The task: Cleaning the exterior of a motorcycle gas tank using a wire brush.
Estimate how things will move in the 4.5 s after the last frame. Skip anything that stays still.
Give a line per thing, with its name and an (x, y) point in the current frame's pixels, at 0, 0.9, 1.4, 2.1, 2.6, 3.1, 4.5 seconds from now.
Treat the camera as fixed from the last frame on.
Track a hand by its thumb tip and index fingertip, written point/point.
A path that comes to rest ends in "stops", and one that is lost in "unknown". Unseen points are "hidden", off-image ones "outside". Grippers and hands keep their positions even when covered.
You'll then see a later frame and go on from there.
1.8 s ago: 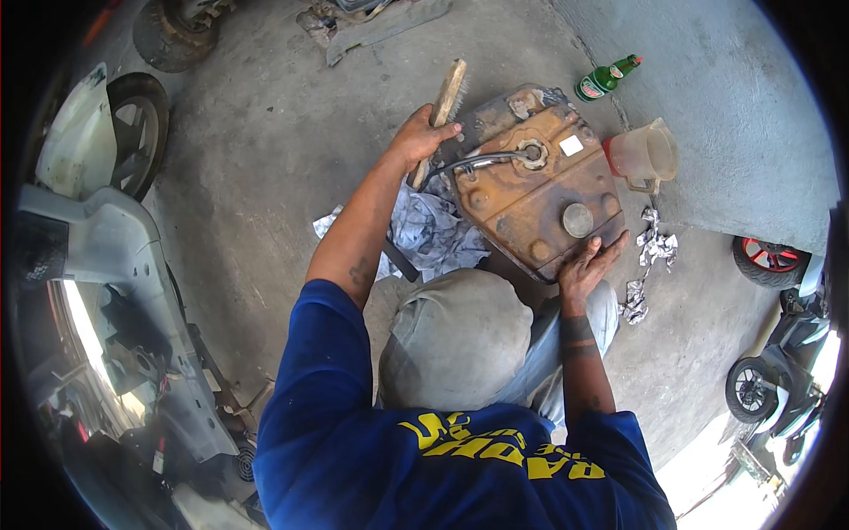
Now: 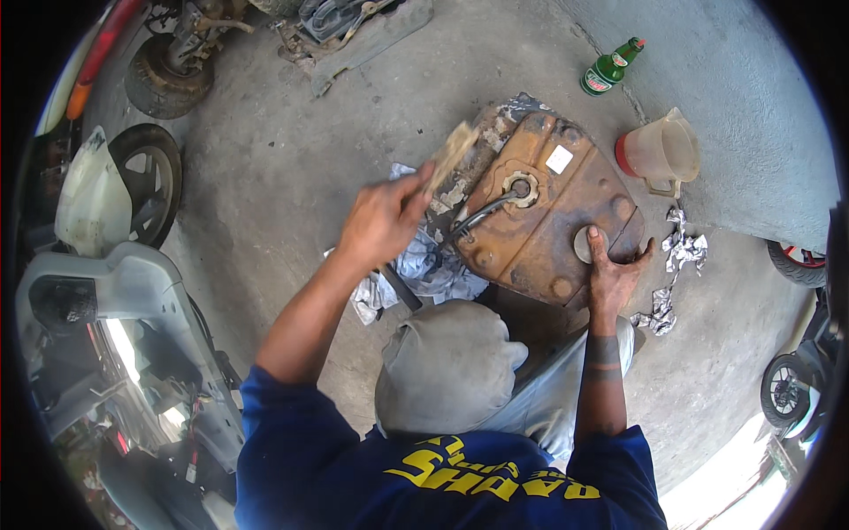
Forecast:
wooden wire brush: (444, 162) (505, 132) (519, 109) (540, 81) (514, 82) (471, 103) (435, 233)
left hand: (427, 193)/(430, 171) (481, 162)/(484, 138) (502, 125)/(496, 117) (525, 73)/(529, 69) (491, 89)/(499, 77) (453, 143)/(452, 113) (420, 257)/(411, 222)
right hand: (594, 230)/(653, 243) (599, 251)/(640, 248) (595, 256)/(634, 248) (598, 255)/(638, 248) (604, 254)/(637, 243) (597, 246)/(638, 242) (596, 221)/(658, 216)

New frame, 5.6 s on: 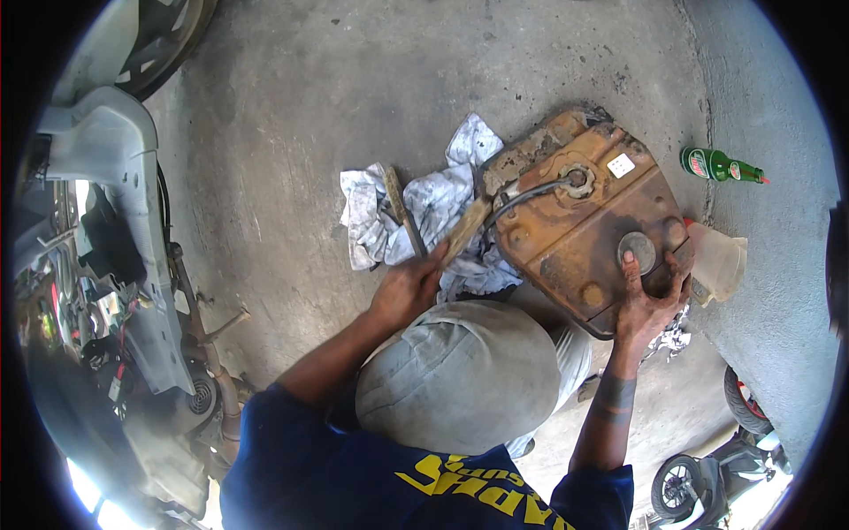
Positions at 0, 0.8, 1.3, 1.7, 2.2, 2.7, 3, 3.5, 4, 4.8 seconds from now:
wooden wire brush: (458, 238) (453, 210) (512, 165) (516, 159) (539, 144) (547, 99) (473, 129) (264, 224) (445, 261) (371, 250)
black rubber hose: (520, 197) (520, 197) (520, 197) (520, 197) (520, 197) (520, 197) (520, 197) (520, 197) (520, 197) (501, 190)
left hand: (435, 270)/(442, 238) (430, 227)/(444, 205) (501, 190)/(502, 168) (503, 177)/(511, 157) (528, 164)/(530, 143) (541, 121)/(538, 83) (472, 167)/(444, 108) (285, 238)/(254, 221) (436, 281)/(439, 256) (373, 280)/(363, 249)
right hand: (624, 257)/(669, 254) (625, 257)/(662, 259) (626, 253)/(657, 254) (625, 254)/(656, 259) (625, 257)/(655, 261) (624, 256)/(652, 262) (624, 253)/(655, 260) (629, 251)/(658, 258) (631, 248)/(675, 239) (520, 190)/(527, 175)

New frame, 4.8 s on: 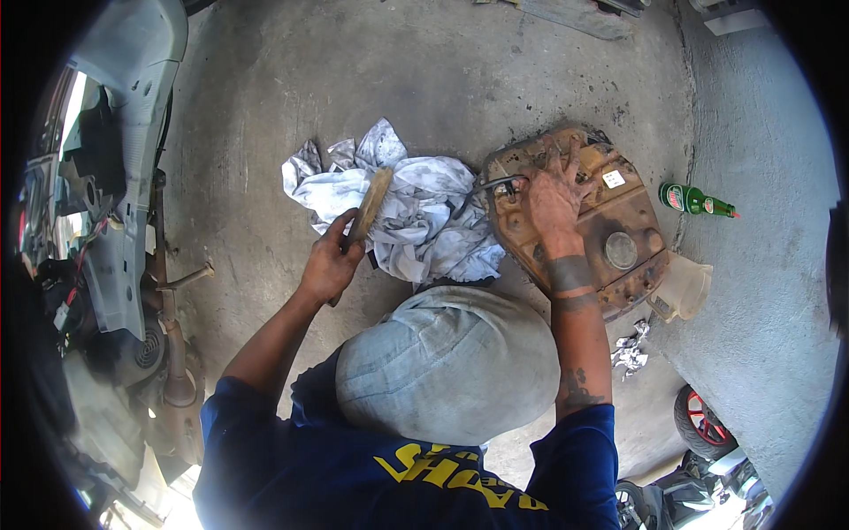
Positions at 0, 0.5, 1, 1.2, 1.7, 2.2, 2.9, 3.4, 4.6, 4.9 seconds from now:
wooden wire brush: (365, 216) (474, 219) (452, 215) (487, 157) (478, 150) (490, 162) (437, 222) (473, 229) (491, 304) (522, 312)
rusty gas tank: (577, 220) (574, 223) (571, 221) (573, 221) (571, 218) (574, 228) (571, 224) (574, 224) (563, 223) (560, 223)
black rubber hose: (501, 182) (645, 163) (637, 154) (639, 152) (637, 151) (640, 164) (637, 154) stops
left hand: (362, 246)/(356, 214) (459, 246)/(459, 221) (441, 239)/(444, 209) (480, 175)/(485, 148) (462, 167)/(468, 142) (479, 188)/(487, 159) (433, 235)/(431, 204) (473, 229)/(466, 195) (500, 305)/(480, 266) (528, 306)/(492, 265)
right hand: (520, 184)/(527, 173) (606, 174)/(624, 180) (598, 171)/(631, 175) (596, 168)/(631, 172) (595, 165)/(629, 170) (599, 176)/(635, 183) stops

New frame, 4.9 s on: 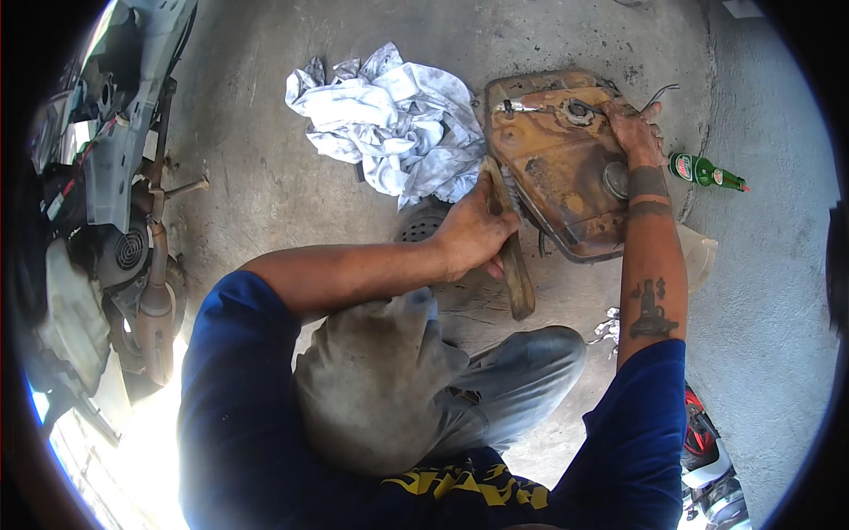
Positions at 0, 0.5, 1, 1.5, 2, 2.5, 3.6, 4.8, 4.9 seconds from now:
wooden wire brush: (507, 232) (518, 234) (467, 193) (473, 206) (526, 236) (471, 173) (486, 79) (598, 74) (587, 79)
rusty gas tank: (560, 162) (562, 163) (565, 163) (560, 163) (559, 159) (564, 161) (560, 160) (577, 149) (575, 150)
left hand: (512, 222)/(480, 180) (532, 234)/(488, 189) (474, 193)/(450, 145) (483, 199)/(447, 148) (546, 246)/(495, 183) (475, 174)/(467, 143) (471, 97)/(478, 80) (598, 79)/(605, 78) (587, 76)/(593, 76)

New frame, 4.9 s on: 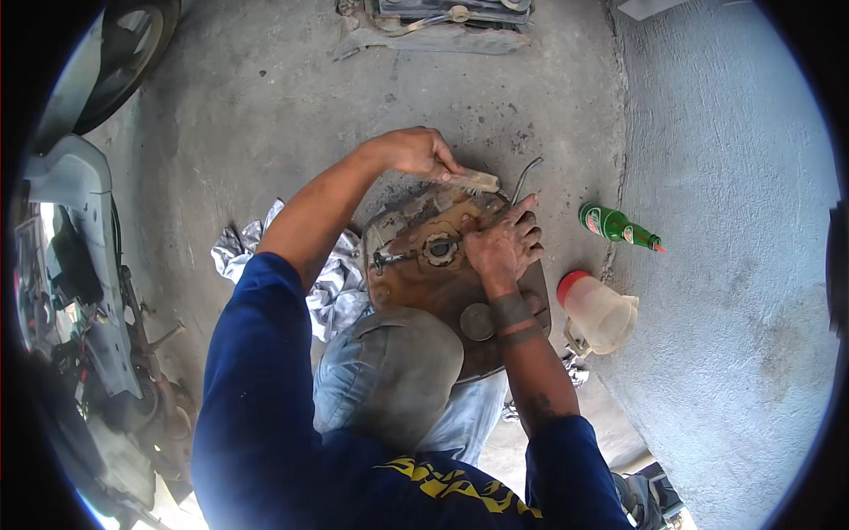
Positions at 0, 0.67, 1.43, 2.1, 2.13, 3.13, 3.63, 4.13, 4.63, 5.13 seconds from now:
wooden wire brush: (462, 179) (489, 171) (467, 168) (467, 162) stops
black rubber hose: (517, 185) (511, 180) (515, 175) (514, 169) (513, 169) (513, 169) (516, 170) (514, 170) (512, 169) (505, 162)
left hand: (459, 179)/(469, 170) (476, 180)/(485, 171) (455, 195)/(460, 169) (455, 192)/(458, 161) stops
right hand: (472, 223)/(540, 201) (464, 221)/(531, 198) (462, 222)/(531, 196) (462, 218)/(525, 188) (462, 218)/(525, 188) (458, 215)/(526, 190) (456, 211)/(527, 189) (456, 210)/(528, 189) stops

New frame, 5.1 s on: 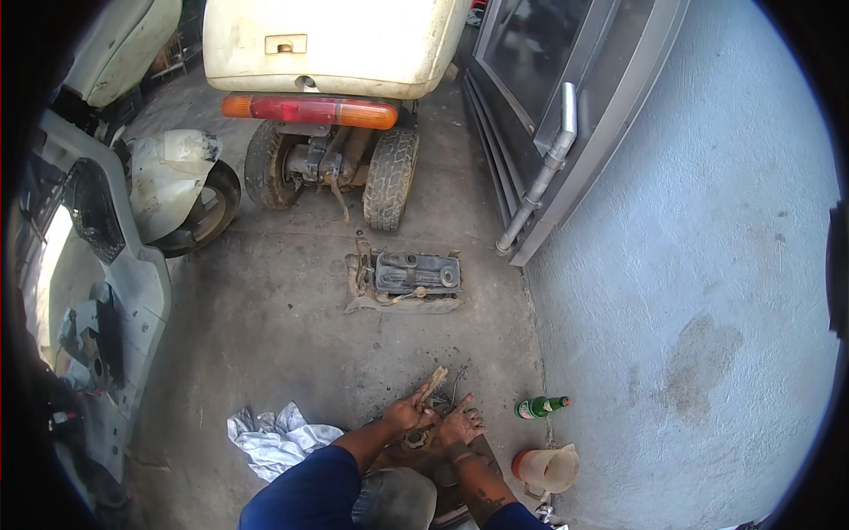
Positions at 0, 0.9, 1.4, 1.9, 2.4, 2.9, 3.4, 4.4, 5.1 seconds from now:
wooden wire brush: (430, 387) (400, 389) (320, 430) (321, 433) (321, 437) stops
rusty gas tank: (436, 458) (430, 444) (434, 433) (451, 435) (456, 435) (465, 434) (459, 437) (461, 439) (465, 431)
black rubber hose: (456, 384) (461, 388) (476, 381) (493, 382) stops
left hand: (423, 405)/(424, 385) (396, 412)/(392, 389) (321, 456)/(311, 434) (322, 456)/(315, 435) (322, 461)/(316, 443) stops
right hand: (427, 415)/(476, 398) (442, 415)/(488, 390) (460, 408)/(483, 404) (481, 406)/(491, 405) (477, 408)/(501, 397) (492, 410)/(493, 404) (476, 404)/(488, 398) (480, 405)/(499, 405) (486, 401)/(502, 405)

